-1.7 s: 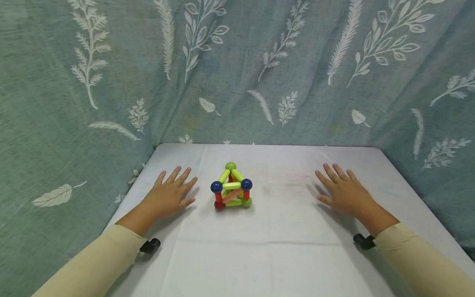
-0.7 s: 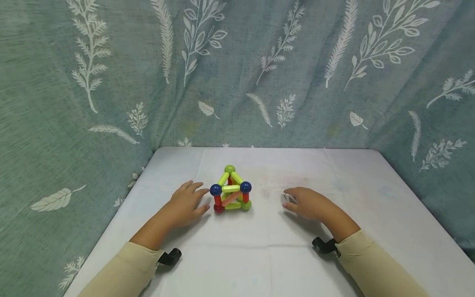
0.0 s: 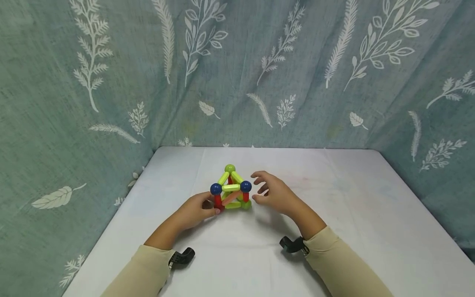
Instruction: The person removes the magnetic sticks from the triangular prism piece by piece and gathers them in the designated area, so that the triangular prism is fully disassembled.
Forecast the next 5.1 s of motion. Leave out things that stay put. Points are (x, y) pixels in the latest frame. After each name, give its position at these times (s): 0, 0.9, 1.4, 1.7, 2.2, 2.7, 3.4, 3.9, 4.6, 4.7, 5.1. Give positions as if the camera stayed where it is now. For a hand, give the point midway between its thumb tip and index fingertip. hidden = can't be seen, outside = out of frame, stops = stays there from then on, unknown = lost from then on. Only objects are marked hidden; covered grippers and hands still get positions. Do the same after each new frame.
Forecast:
blue magnetic ball: (246, 186) (246, 189) (246, 189) (246, 190) (255, 185) (263, 183) (273, 177) (274, 179) stops
right hand: (242, 186) (232, 188) (231, 189) (232, 189) (238, 184) (247, 181) (260, 175) (263, 179) (264, 178) (265, 178) (268, 174)

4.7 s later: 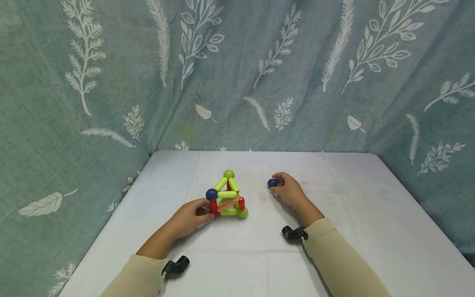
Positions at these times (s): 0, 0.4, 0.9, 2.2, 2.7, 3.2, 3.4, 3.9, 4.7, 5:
short red magnetic stick: (241, 204) (241, 204) (241, 204) (242, 203) (242, 202) (242, 200) (244, 200) (249, 198) (272, 186) (282, 182)
right hand: (262, 182) (265, 177) (252, 176) (230, 208) (231, 207) (232, 204) (234, 204) (241, 202) (265, 187) (274, 183)

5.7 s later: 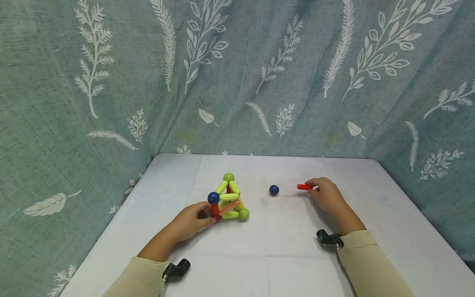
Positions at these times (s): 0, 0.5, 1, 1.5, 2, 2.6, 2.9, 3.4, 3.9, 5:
long peach magnetic stick: (229, 207) (229, 207) (229, 207) (229, 207) (229, 207) (229, 207) (229, 207) (229, 207) (230, 209) (231, 221)
right hand: (297, 188) (300, 192) (301, 190) (289, 186) (264, 198) (241, 208) (235, 205) (228, 202) (227, 206) (227, 218)

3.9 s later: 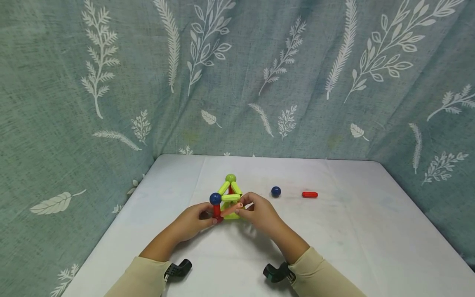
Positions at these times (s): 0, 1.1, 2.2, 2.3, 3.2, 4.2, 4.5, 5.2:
long peach magnetic stick: (232, 210) (233, 221) (248, 214) (251, 212) (292, 199) (330, 193) (336, 193) (343, 193)
right hand: (229, 207) (229, 219) (245, 210) (248, 209) (288, 195) (327, 190) (334, 190) (341, 190)

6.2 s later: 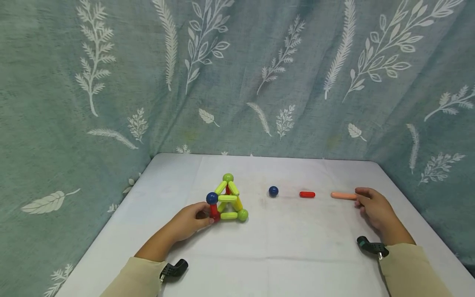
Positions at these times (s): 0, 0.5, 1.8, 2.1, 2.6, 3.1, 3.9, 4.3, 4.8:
short lime green magnetic stick: (227, 198) (227, 198) (227, 198) (227, 198) (227, 198) (227, 200) (227, 205) (227, 209) (235, 207)
right hand: (347, 191) (348, 193) (257, 214) (243, 208) (228, 199) (222, 201) (221, 207) (221, 211) (229, 207)

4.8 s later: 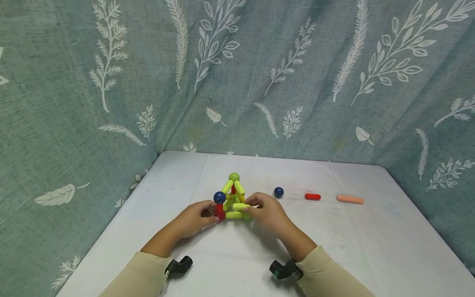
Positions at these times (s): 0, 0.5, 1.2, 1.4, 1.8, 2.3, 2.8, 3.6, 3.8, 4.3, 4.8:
short lime green magnetic stick: (241, 206) (255, 204) (281, 198) (289, 197) (298, 198) (310, 200) (313, 200) stops
right hand: (235, 206) (250, 203) (274, 198) (282, 197) (292, 198) (303, 199) (307, 199) (311, 199) (307, 196) (282, 196) (253, 202)

